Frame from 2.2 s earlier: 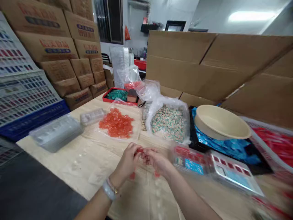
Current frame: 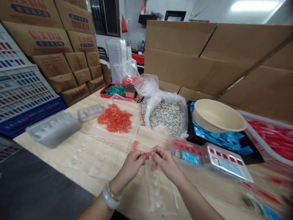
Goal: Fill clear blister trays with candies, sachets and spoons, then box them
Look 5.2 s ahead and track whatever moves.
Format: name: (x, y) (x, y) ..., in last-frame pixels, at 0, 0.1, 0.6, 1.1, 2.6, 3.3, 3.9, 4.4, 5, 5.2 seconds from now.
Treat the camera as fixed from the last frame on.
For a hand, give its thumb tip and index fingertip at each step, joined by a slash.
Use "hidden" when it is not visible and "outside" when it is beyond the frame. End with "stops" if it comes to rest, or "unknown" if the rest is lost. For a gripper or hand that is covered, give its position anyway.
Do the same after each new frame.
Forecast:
orange wrapped candy: (147, 156) (146, 158) (154, 171) (156, 173) (155, 170) (155, 170) (157, 166) (162, 168) (156, 169) (155, 168)
orange wrapped candy: hidden hidden hidden (146, 174) (155, 177) (155, 177) hidden hidden (156, 175) (156, 175)
left hand: (148, 155)/(146, 163) (149, 156)/(146, 164) (152, 174)/(154, 171) (150, 183)/(151, 171) (150, 190)/(159, 181) (152, 190)/(158, 181) (153, 191)/(160, 181) (157, 176)/(159, 164) (155, 171)/(156, 158) (154, 174)/(156, 157)
right hand: (152, 154)/(149, 155) (151, 159)/(148, 153) (161, 174)/(158, 174) (161, 178)/(156, 172) (162, 181)/(155, 177) (159, 181)/(156, 178) (157, 169)/(156, 169) (166, 166)/(164, 165) (162, 172)/(157, 169) (162, 176)/(152, 170)

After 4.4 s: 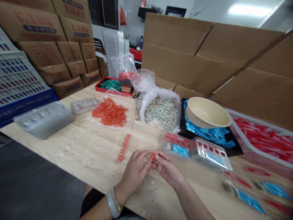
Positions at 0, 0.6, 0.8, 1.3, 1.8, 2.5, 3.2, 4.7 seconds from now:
orange wrapped candy: (153, 158) (147, 158) (146, 157) (151, 159) (151, 161) (148, 159) (146, 159) (141, 149)
left hand: (149, 165)/(151, 154) (147, 161)/(148, 149) (145, 163)/(148, 148) (151, 161)/(155, 157) (149, 159)/(151, 161) (148, 157)/(149, 161) (153, 193)/(161, 191) (124, 118)/(126, 116)
right hand: (157, 156)/(155, 155) (153, 161)/(149, 158) (153, 165)/(144, 160) (155, 158)/(153, 161) (151, 158)/(151, 163) (151, 162)/(146, 157) (148, 159)/(144, 162) (127, 121)/(124, 119)

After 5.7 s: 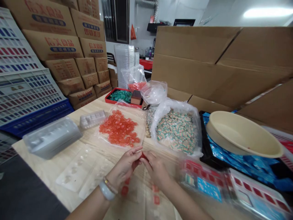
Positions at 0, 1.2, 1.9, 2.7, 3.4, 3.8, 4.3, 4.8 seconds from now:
orange wrapped candy: (142, 156) hidden (165, 196) (159, 204) stops
orange wrapped candy: hidden hidden hidden (141, 169) (144, 167) (146, 167) (146, 147) (145, 160)
left hand: (143, 153)/(143, 147) (137, 166)/(139, 157) (130, 142)/(132, 139) (143, 177)/(146, 174) (143, 174)/(147, 167) (142, 171)/(146, 165) (128, 135)/(130, 129) (145, 162)/(150, 160)
right hand: (142, 159)/(138, 155) (146, 166)/(146, 163) (166, 194)/(163, 193) (165, 205)/(157, 192) (145, 173)/(138, 166) (145, 170)/(141, 163) (143, 146)/(144, 146) (144, 159)/(146, 157)

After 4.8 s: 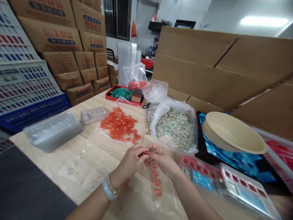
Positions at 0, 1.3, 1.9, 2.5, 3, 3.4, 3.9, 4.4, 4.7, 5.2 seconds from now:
orange wrapped candy: (146, 153) (161, 204) (159, 204) (159, 204) (159, 204) (159, 204) (159, 204) hidden hidden hidden
orange wrapped candy: hidden hidden hidden (133, 137) (132, 143) (129, 151) (129, 154) (124, 162) (109, 162) (108, 154)
orange wrapped candy: hidden hidden hidden (125, 136) hidden hidden hidden hidden hidden (96, 167)
left hand: (148, 155)/(152, 153) (162, 210)/(167, 206) (130, 138)/(131, 139) (126, 130)/(127, 128) (132, 141)/(133, 142) (129, 150)/(129, 156) (126, 157)/(132, 153) (125, 164)/(126, 172) (109, 162)/(113, 164) (98, 166)/(101, 157)
right hand: (147, 152)/(148, 150) (172, 217)/(166, 210) (152, 158)/(147, 153) (134, 132)/(132, 132) (135, 142)/(131, 146) (132, 150)/(132, 155) (132, 156)/(131, 161) (124, 165)/(122, 162) (110, 164)/(108, 162) (107, 155)/(107, 155)

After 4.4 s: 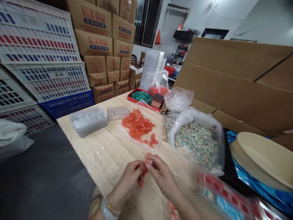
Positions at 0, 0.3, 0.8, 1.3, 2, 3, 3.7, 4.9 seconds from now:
orange wrapped candy: (147, 162) (132, 158) (127, 151) (132, 151) stops
orange wrapped candy: hidden hidden (116, 159) (126, 163) (128, 170) (128, 158) hidden hidden
orange wrapped candy: hidden hidden hidden hidden hidden hidden (153, 142) (153, 149)
left hand: (148, 164)/(147, 172) (132, 158)/(134, 161) (120, 159)/(122, 152) (127, 162)/(131, 157) (128, 168)/(131, 177) (127, 157)/(129, 157) (147, 139)/(147, 138) (150, 149)/(151, 145)
right hand: (147, 165)/(145, 161) (133, 160)/(131, 158) (127, 151)/(127, 152) (130, 164)/(130, 167) (132, 169)/(130, 171) (133, 159)/(128, 158) (155, 143)/(150, 140) (154, 151)/(154, 148)

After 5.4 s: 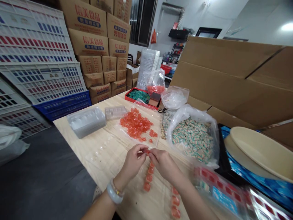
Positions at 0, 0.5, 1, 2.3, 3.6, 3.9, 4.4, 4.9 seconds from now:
orange wrapped candy: (148, 151) (140, 163) (128, 168) hidden (130, 157) stops
orange wrapped candy: hidden hidden hidden (152, 139) (151, 157) (149, 164) (149, 172) (148, 184)
left hand: (147, 153)/(148, 148) (143, 166)/(145, 163) (127, 169)/(127, 162) (136, 154)/(137, 148) (148, 158)/(153, 154) (146, 162)/(152, 163) (146, 174)/(152, 172) (145, 183)/(145, 187)
right hand: (151, 155)/(149, 160) (143, 164)/(141, 167) (130, 167)/(129, 168) (151, 141)/(149, 140) (153, 159)/(151, 161) (152, 164)/(151, 165) (151, 174)/(150, 178) (151, 184)/(150, 185)

